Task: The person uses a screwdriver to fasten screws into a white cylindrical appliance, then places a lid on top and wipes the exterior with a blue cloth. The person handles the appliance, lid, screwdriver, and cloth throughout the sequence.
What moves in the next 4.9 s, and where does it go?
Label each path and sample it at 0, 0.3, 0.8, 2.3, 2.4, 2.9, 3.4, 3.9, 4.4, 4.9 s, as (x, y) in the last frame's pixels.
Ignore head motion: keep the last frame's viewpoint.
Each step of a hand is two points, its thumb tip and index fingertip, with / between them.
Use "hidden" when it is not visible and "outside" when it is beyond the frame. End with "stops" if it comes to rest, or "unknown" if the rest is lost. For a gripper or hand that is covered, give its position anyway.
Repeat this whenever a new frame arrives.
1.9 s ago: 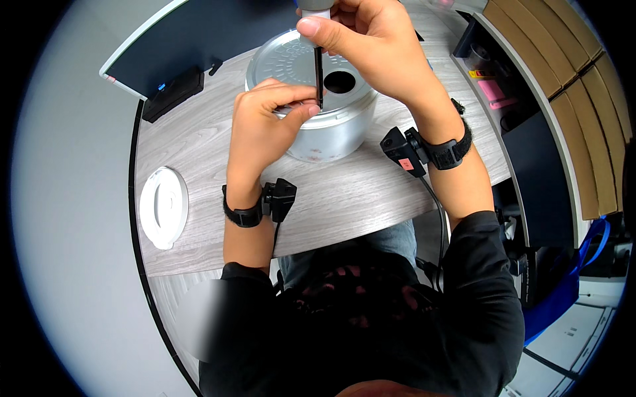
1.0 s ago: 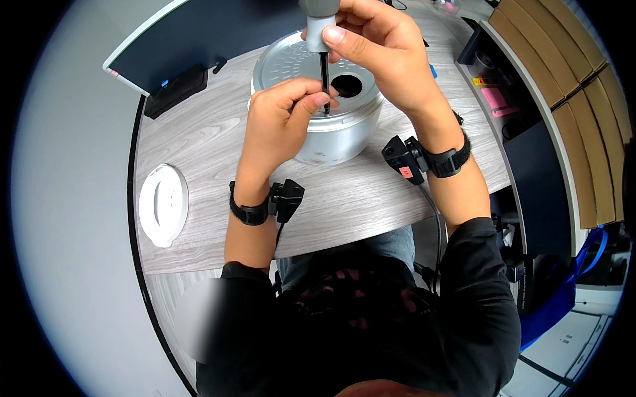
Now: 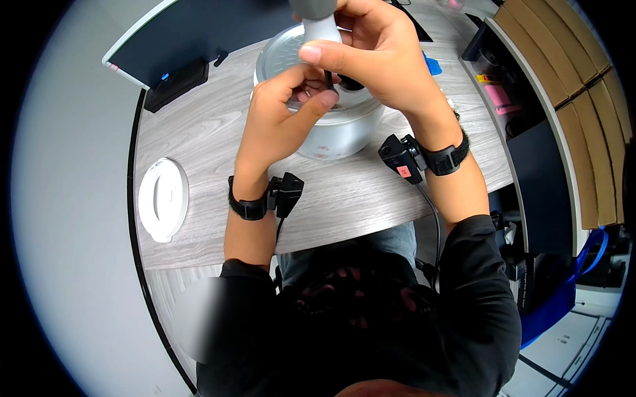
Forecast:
white rice cooker body: (321, 93) (321, 93) (321, 93) (322, 91) (326, 91) (341, 89) stops
gray-handled screwdriver: (322, 30) (321, 24) (332, 21) (379, 96) (384, 97) (425, 81) (449, 88) (491, 121) (496, 142) (472, 123)
left hand: (330, 92)/(331, 88) (327, 90)/(334, 87) (328, 94)/(339, 89) (281, 125)/(282, 88) (288, 126)/(288, 90) (352, 134)/(334, 103) (383, 141)/(379, 121) (430, 145)/(433, 132) (430, 129)/(428, 124) (405, 157)/(407, 153)
right hand: (305, 48)/(298, 14) (313, 36)/(311, 13) (315, 36)/(327, 18) (363, 123)/(353, 103) (369, 123)/(361, 104) (412, 92)/(404, 72) (445, 92)/(429, 77) (486, 118)/(482, 114) (492, 136)/(486, 136) (476, 119)/(462, 111)

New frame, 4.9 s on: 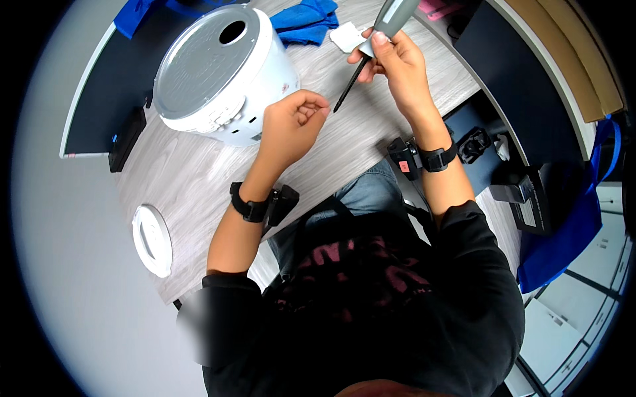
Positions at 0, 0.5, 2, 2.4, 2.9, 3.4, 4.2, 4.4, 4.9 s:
gray-handled screwdriver: (375, 40) (310, 42) (147, 27) (149, 25) (150, 28) (147, 32) (156, 38) (152, 31) (150, 37)
tiny metal screw: (329, 109) (296, 127) (198, 100) (204, 94) (198, 98) hidden hidden hidden hidden
left hand: (324, 111)/(325, 105) (297, 132)/(293, 111) (212, 98)/(198, 84) (224, 95)/(209, 83) (223, 98)/(206, 87) (220, 80)/(209, 84) (216, 84)/(213, 81) stops
right hand: (374, 32)/(359, 33) (307, 37)/(296, 43) (122, 30)/(129, 25) (127, 48)/(141, 37) (132, 53)/(140, 37) (128, 71)/(136, 40) (132, 92)/(138, 46) (132, 73)/(136, 48) (141, 74)/(143, 41)

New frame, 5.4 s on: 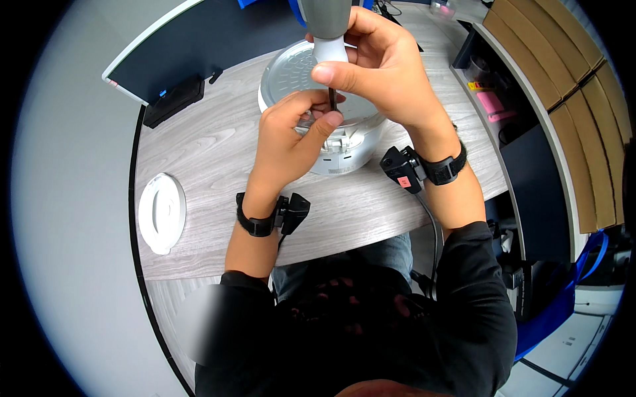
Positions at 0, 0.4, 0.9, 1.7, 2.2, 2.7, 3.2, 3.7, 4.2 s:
white rice cooker body: (323, 106) (323, 106) (323, 106) (323, 106) (323, 106) (306, 102) (274, 95) stops
gray-handled screwdriver: (329, 45) (329, 48) (334, 43) (333, 47) (407, 83) (378, 86) (335, 65) (345, 104) (344, 110)
left hand: (338, 113)/(338, 107) (335, 111)/(339, 109) (335, 109)/(333, 108) (352, 136)/(344, 112) (346, 151)/(348, 120) (320, 142)/(321, 114) (285, 118)/(280, 98) (279, 113)/(273, 101) (299, 132)/(297, 131)
right hand: (310, 74)/(305, 32) (321, 63)/(300, 30) (302, 73)/(297, 37) (317, 65)/(317, 36) (402, 81)/(396, 75) (374, 90)/(365, 82) (331, 60)/(328, 64) (336, 99)/(348, 104) (333, 106)/(351, 113)

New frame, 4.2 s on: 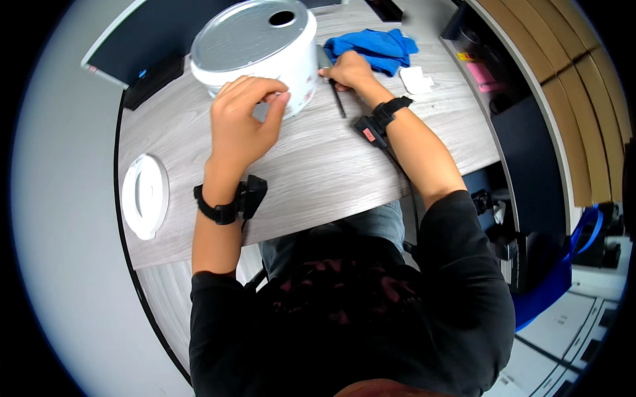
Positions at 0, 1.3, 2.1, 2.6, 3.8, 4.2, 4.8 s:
small white plastic hinge cover: (415, 80) (373, 75) (271, 116) (270, 111) (265, 94) stops
left hand: (284, 94)/(282, 92) (337, 123)/(336, 97) (242, 130)/(249, 115) (245, 120)/(246, 110) (253, 105)/(247, 66) (254, 103)/(248, 64) (251, 99)/(245, 65)
right hand: (318, 74)/(336, 81) (386, 80)/(382, 74) (300, 102)/(294, 99) (296, 101)/(294, 99) (284, 97)/(302, 83) (267, 99)/(264, 57) (267, 92)/(263, 59)

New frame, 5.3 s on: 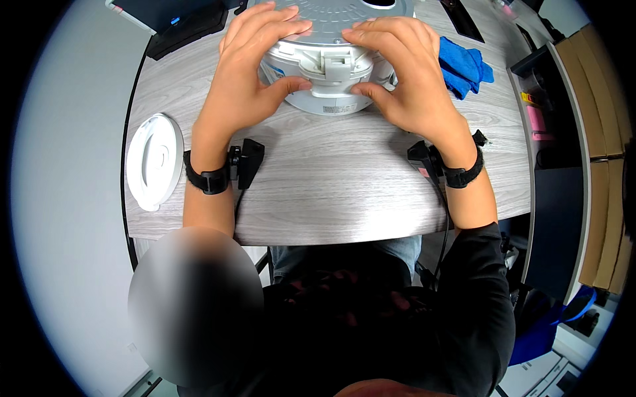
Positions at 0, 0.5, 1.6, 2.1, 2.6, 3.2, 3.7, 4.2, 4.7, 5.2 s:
round white lid: (155, 162) (155, 162) (166, 156) (171, 102) outside outside outside (330, 3) (328, 5) (333, 10)
left hand: (301, 80)/(316, 27) (311, 75)/(303, 19) (164, 165)/(157, 159) (169, 130)/(157, 115) (230, 45)/outside (317, 48)/outside (310, 53)/outside (310, 61)/outside (309, 65)/outside (324, 84)/outside
right hand: (358, 82)/(343, 41) (370, 81)/(352, 35) (209, 158)/(203, 129) (190, 112)/(210, 60) outside outside outside outside outside outside

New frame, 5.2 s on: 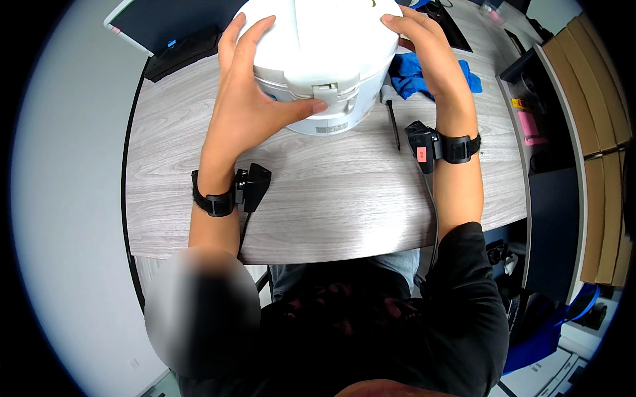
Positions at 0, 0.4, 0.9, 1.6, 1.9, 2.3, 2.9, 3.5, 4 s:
white rice cooker body: (320, 69) (320, 69) (320, 69) (320, 69) (320, 69) (320, 69) (313, 63) (314, 67) (306, 64)
round white lid: (320, 35) (318, 37) (316, 38) (316, 24) (318, 29) (318, 27) (314, 34) (314, 42) (306, 38)
left hand: (314, 109)/(282, 20) (308, 105)/(292, 29) (284, 68)/(282, 33) (293, 10)/outside (294, 14)/outside (298, 11)/outside (323, 111)/(313, 52) (321, 102)/(318, 54) (327, 108)/(324, 60)
right hand: (382, 20)/(375, 13) (387, 20)/outside (383, 26)/outside (376, 17)/outside (377, 19)/(386, 1) (378, 18)/outside (362, 35)/(376, 6) (370, 27)/(363, 4) (369, 19)/(384, 17)

